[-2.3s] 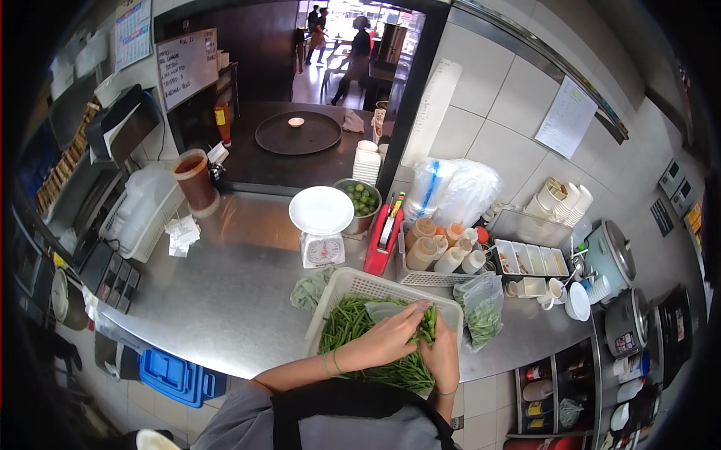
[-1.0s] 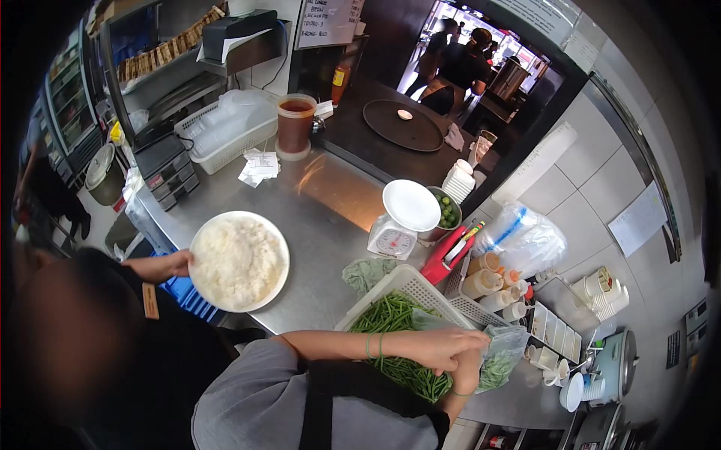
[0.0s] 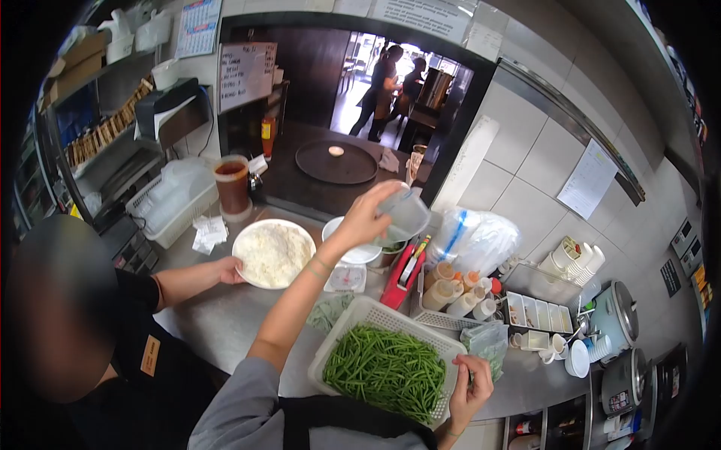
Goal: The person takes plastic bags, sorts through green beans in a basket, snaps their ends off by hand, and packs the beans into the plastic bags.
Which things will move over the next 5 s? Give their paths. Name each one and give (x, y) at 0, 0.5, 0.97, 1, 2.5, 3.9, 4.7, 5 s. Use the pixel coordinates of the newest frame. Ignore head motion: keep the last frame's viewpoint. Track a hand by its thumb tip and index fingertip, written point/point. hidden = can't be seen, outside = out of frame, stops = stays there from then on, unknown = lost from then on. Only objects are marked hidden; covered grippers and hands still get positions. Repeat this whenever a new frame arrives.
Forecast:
clear plastic bag of green beans: (402, 218) (358, 250) stops
handful of green beans: hidden hidden hidden hidden (387, 335) (395, 354) (402, 343) (407, 354)
left hand: (382, 221)/(402, 192) (383, 305)/(387, 295) (375, 366)/(365, 339) (374, 370)/(368, 339) (393, 337)/(386, 327) (411, 339)/(398, 316) (394, 325)/(414, 337) (404, 343)/(412, 346)
right hand: (464, 362)/(462, 359) (447, 360)/(445, 357) (422, 358)/(422, 355) (421, 357)/(421, 354) (384, 355)/(390, 340) (406, 350)/(396, 339) (387, 351)/(399, 331) (388, 351)/(400, 339)

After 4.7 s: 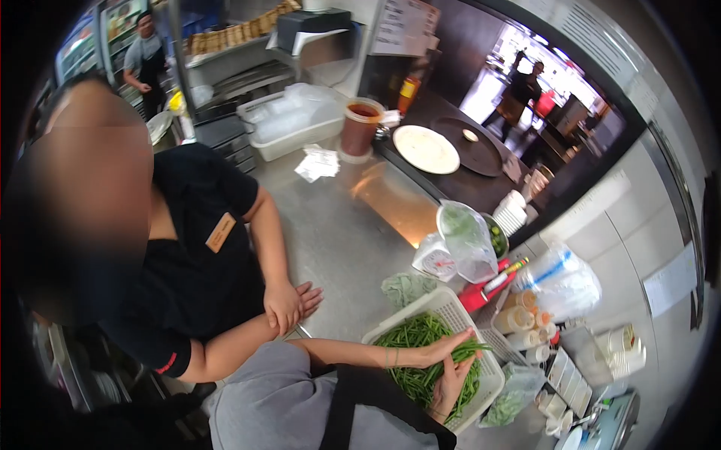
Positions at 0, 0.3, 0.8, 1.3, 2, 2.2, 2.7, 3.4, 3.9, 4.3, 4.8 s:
clear plastic bag of green beans: (466, 240) (466, 240) (466, 240) (466, 240) (466, 240) (466, 240) (468, 244) (482, 337) (465, 338) stops
handful of green beans: (465, 351) (462, 363) (486, 360) (484, 359) (485, 364) (476, 364) (477, 370) (551, 394) (511, 355) hidden hidden
left hand: (470, 331)/(478, 351) (466, 352)/(470, 358) (464, 325)/(476, 339) (482, 342)/(497, 332) (482, 366)/(487, 358) (475, 341)/(481, 335) (468, 267)/(482, 252) (498, 345)/(533, 313) (482, 341)/(511, 321) (476, 365)/(511, 352) (488, 345)/(524, 324)
right hand: (448, 353)/(467, 338) (447, 352)/(462, 345) (498, 346)/(507, 338) (480, 346)/(480, 343) (491, 355)/(486, 349) (498, 360)/(490, 358) (493, 361)/(495, 357) (562, 391)/(569, 385) (506, 348)/(514, 346) (467, 354)/(474, 350) (492, 354)/(498, 341)

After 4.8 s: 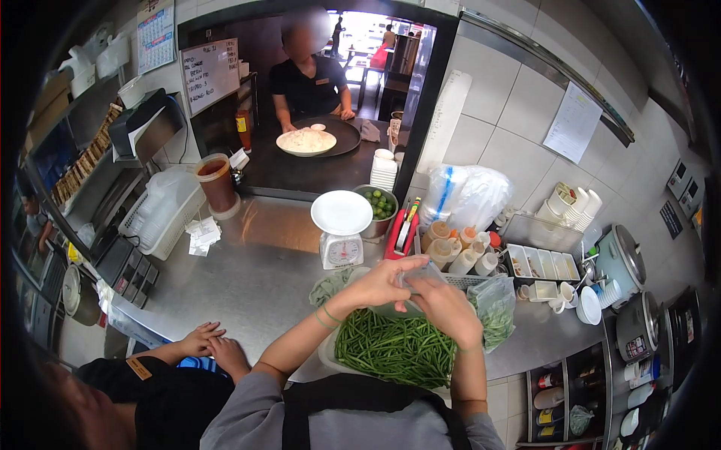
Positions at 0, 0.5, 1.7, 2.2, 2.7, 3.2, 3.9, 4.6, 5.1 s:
clear plastic bag of green beans: (400, 292) (374, 194) (348, 228) stops
handful of green beans: hidden hidden hidden hidden (414, 318) (429, 317) (432, 315) (432, 314) (440, 319)
left hand: (407, 293)/(429, 255) (366, 181)/(384, 149) (400, 363)/(390, 329) (401, 331)/(393, 322) (408, 332)/(405, 320) (408, 307)/(412, 292) (405, 299)/(409, 298) (410, 319)/(418, 320) (354, 249)/(354, 235)
right hand: (419, 297)/(416, 284) (472, 305)/(469, 302) (443, 310)/(440, 313) (458, 310)/(453, 307) (402, 315)/(401, 304) (430, 303)/(421, 306) (456, 295)/(445, 303) (455, 296)/(446, 298) (456, 305)/(451, 307)

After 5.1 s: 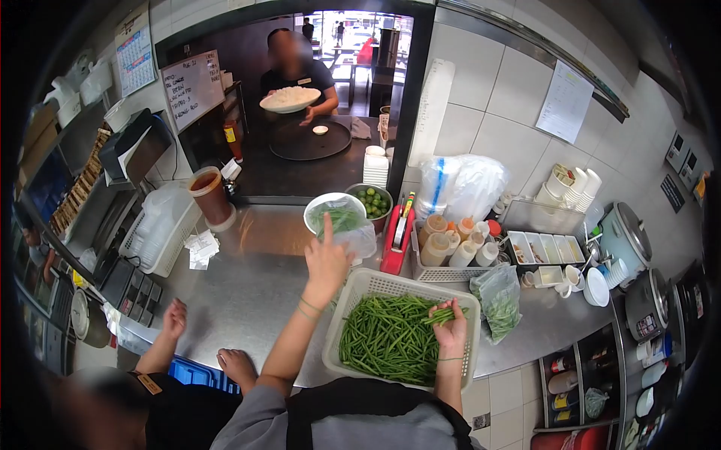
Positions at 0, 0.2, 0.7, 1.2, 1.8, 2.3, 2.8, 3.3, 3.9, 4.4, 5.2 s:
clear plastic bag of green beans: (344, 226) (353, 208) (399, 264) (393, 297) (353, 176) (340, 219) (340, 226) stops
handful of green beans: (443, 315) (440, 312) (487, 278) hidden hidden hidden hidden hidden hidden hidden hidden
left hand: (348, 252)/(347, 238) (340, 206)/(341, 182) (390, 264)/(406, 220) (407, 296)/(434, 260) (342, 158)/(358, 131) (347, 238)/(363, 219) (389, 304)/(397, 296) (377, 319)/(379, 304) (391, 318)/(397, 305) (387, 330)/(394, 310) (408, 283)/(407, 283)
right hand: (458, 299)/(453, 302) (450, 299)/(450, 297) (478, 270)/(485, 268) (405, 289)/(404, 285) (470, 264)/(472, 261) (448, 288)/(448, 289) (452, 295)/(451, 293) (443, 296)/(442, 291) (398, 319)/(400, 293) (409, 299)/(408, 298) (383, 315)/(388, 316)

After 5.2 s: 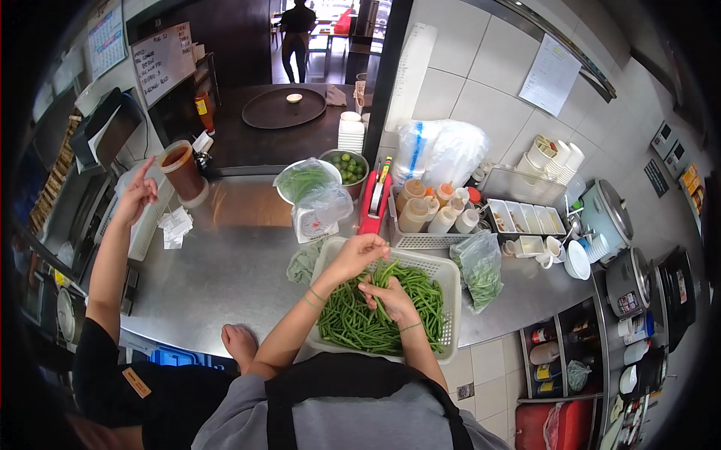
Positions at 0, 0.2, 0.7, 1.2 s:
handful of green beans: (381, 281) (387, 281) (397, 282) (391, 267)
left hand: (387, 249)/(385, 250) (376, 242)/(372, 242) (373, 247)/(376, 245) (355, 255)/(376, 251)
right hand: (361, 284)/(367, 285) (369, 278)/(372, 279) (396, 259)/(389, 267) (401, 243)/(395, 247)

